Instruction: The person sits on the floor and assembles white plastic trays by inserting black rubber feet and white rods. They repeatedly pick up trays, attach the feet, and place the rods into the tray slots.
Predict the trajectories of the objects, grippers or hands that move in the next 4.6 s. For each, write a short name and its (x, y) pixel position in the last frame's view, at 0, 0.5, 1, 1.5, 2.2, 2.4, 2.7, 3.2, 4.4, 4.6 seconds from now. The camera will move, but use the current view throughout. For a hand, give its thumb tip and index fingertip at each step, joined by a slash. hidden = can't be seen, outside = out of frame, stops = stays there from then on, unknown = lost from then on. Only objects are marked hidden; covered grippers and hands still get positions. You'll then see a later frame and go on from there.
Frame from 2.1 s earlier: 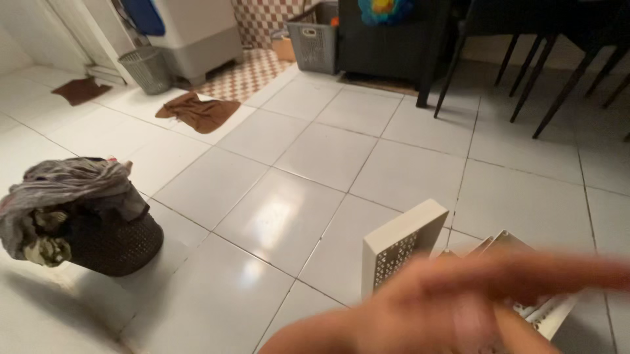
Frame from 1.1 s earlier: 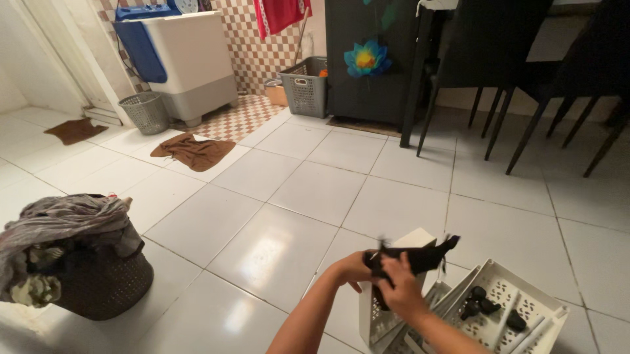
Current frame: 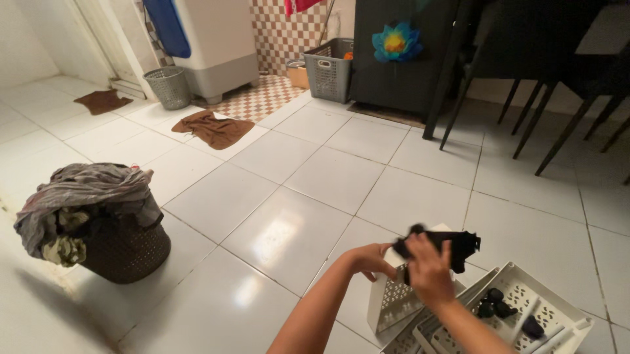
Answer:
white perforated plastic tray: (397, 290) (397, 284) (407, 278) (379, 249) (356, 281) (361, 274) (367, 274) (376, 270) (363, 278) (363, 278)
black cloth: (441, 246) (425, 275) (495, 290) (517, 313) outside (509, 352) (496, 348) (507, 352) (476, 239) (453, 259)
left hand: (393, 279)/(397, 247) (388, 280)/(398, 248) (399, 268)/(398, 235) (349, 231)/(343, 226) (316, 279)/(315, 278) (325, 271)/(323, 273) (330, 270)/(327, 273) (342, 252)/(332, 254) (464, 206)/(476, 215) (461, 216)/(465, 229)
right hand: (413, 260)/(409, 240) (444, 239)/(445, 229) (565, 252)/(554, 256) (592, 270)/(580, 275) (508, 340)/(510, 340) (475, 305)/(483, 296) (462, 295)/(474, 280) (473, 302)/(478, 298) (527, 168)/(525, 175) (479, 190)/(479, 199)

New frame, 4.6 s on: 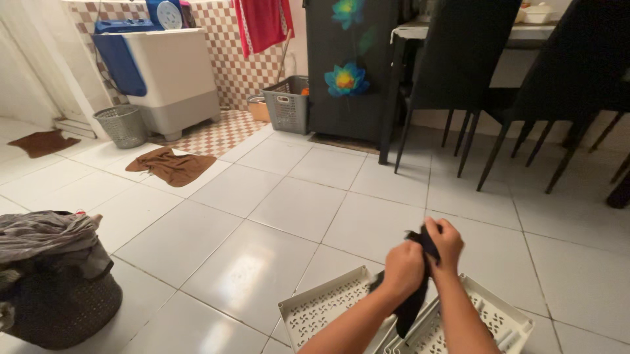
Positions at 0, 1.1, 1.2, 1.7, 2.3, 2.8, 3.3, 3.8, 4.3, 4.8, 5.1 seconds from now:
black cloth: (413, 285) (445, 321) (452, 313) (440, 323) (448, 314) (415, 316) (446, 310) (436, 322) (434, 316) (427, 327) (435, 340)
black caster wheel: hidden hidden hidden hidden (430, 253) (429, 253) (429, 254) (430, 257) (430, 261) (447, 273) (458, 281)
left hand: (415, 244)/(420, 256) (450, 250)/(457, 258) (448, 247)/(457, 259) (423, 231)/(447, 245) (428, 242)/(434, 245) (431, 249)/(438, 268) (417, 240)/(436, 255) (436, 243)/(441, 265) (421, 237)/(437, 262) (438, 255)/(447, 266) (454, 266)/(467, 275)
right hand: (428, 218)/(430, 226) (454, 232)/(463, 249) (456, 229)/(466, 246) (436, 235)/(446, 248) (476, 241)/(478, 255) (440, 238)/(444, 253) (454, 230)/(453, 246) (446, 236)/(456, 260) (458, 239)/(466, 262) (438, 237)/(449, 259) (463, 237)/(472, 258)

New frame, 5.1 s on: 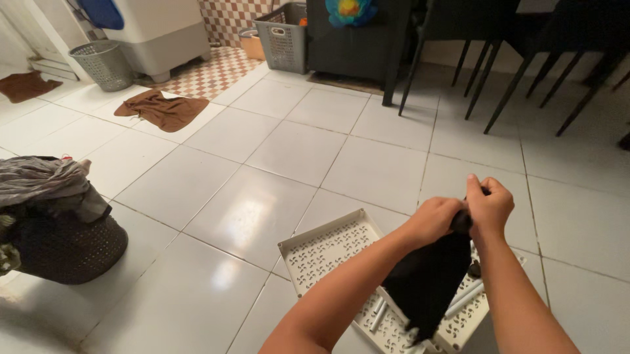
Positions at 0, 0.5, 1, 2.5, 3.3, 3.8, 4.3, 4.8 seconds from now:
black cloth: (430, 275) (444, 253) (443, 267) (422, 267) (425, 255) (430, 284) (438, 293) (393, 234)
black caster wheel: (461, 220) (463, 214) (465, 207) hidden hidden (406, 196) (404, 193) (423, 204)
left hand: (458, 205)/(471, 214) (440, 175)/(452, 196) (468, 203)/(466, 221) (439, 191)/(448, 207) (445, 194)/(453, 206) (400, 191)/(418, 191) (399, 201)/(412, 188) (423, 219)/(422, 206)
right hand: (472, 175)/(479, 197) (461, 167)/(467, 190) (480, 178)/(484, 199) (453, 178)/(460, 200) (448, 174)/(453, 194) (434, 221)/(447, 229) (455, 270)/(452, 258) (422, 202)/(427, 201)

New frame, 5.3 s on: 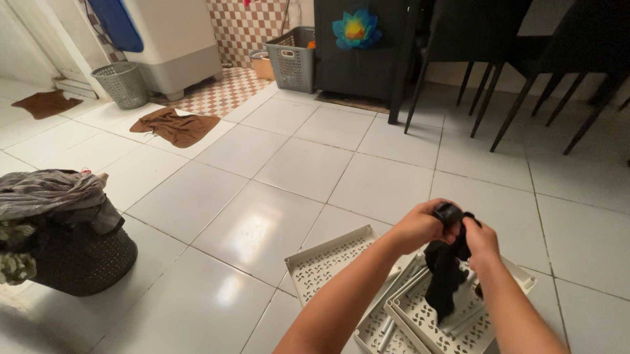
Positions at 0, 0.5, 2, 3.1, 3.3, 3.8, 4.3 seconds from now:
black cloth: (446, 270) (442, 276) (422, 276) (448, 289) (452, 278) (451, 281) (440, 271)
black caster wheel: (447, 213) (420, 200) hidden (415, 194) (416, 196) (416, 200) (421, 207)
left hand: (442, 231)/(459, 211) (418, 214)/(427, 199) (446, 231)/(453, 219) (415, 210)/(424, 192) (415, 212)/(425, 194) (416, 215)/(426, 198) (419, 223)/(430, 206)
right hand: (467, 218)/(462, 220) (458, 209)/(451, 212) (442, 193)/(448, 202) (449, 217)/(439, 217) (443, 219)/(440, 222) (449, 217)/(448, 214) (444, 221)/(452, 224)

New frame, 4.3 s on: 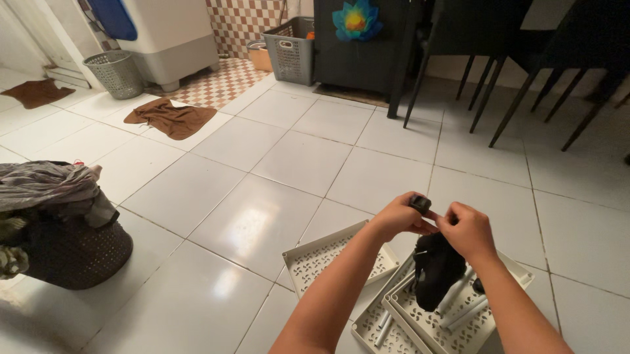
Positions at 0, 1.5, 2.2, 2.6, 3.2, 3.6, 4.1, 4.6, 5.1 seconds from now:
white perforated plastic tray: (335, 260) (335, 260) (333, 242) (360, 234) (374, 240) (368, 231) (366, 231) (364, 236) (375, 246)
black cloth: (437, 267) (437, 306) stops
black caster wheel: (419, 204) (424, 238) (434, 231) (437, 214) (418, 196) (428, 197) (424, 201) (423, 228) (402, 239)
left hand: (418, 220)/(429, 203) (385, 242)/(373, 241) (363, 258)/(364, 257) (372, 215)/(353, 217) (390, 211)/(366, 213) (391, 215)/(366, 211) (390, 219)/(368, 211) (391, 232)/(373, 217) (411, 256)/(397, 212)
right hand: (442, 218)/(450, 221) (415, 242)/(421, 236) (439, 222)/(433, 220) (433, 215)/(435, 210) (424, 201)/(421, 195) (436, 195)/(428, 193) (423, 207)/(424, 196) (405, 243)/(425, 183) (396, 252)/(402, 203)

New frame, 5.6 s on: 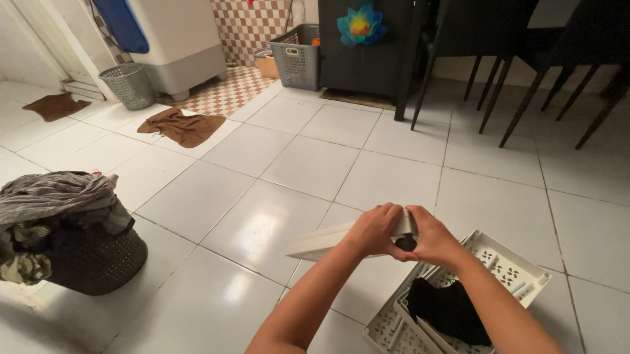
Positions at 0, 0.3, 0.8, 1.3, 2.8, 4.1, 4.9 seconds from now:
white perforated plastic tray: (354, 239) (360, 235) (319, 247) (333, 261) (323, 266) stops
black cloth: (445, 310) (445, 310) (445, 310) (445, 310) (432, 313) (429, 244) (413, 232)
black caster wheel: (406, 243) (409, 244) (377, 254) hidden hidden hidden hidden
black caster wheel: hidden hidden (471, 267) (464, 262) (412, 226) hidden hidden
left hand: (413, 263)/(399, 215) (389, 246)/(393, 213) (368, 246)/(368, 236) (385, 265)/(385, 253) (413, 233)/(421, 216) (436, 182)/(435, 194) (407, 171)/(424, 181)
right hand: (403, 253)/(404, 209) (403, 254)/(409, 204) (474, 273)/(482, 262) (463, 269)/(461, 254) (439, 303)/(436, 292) (445, 156)/(446, 170) (420, 164)/(426, 173)

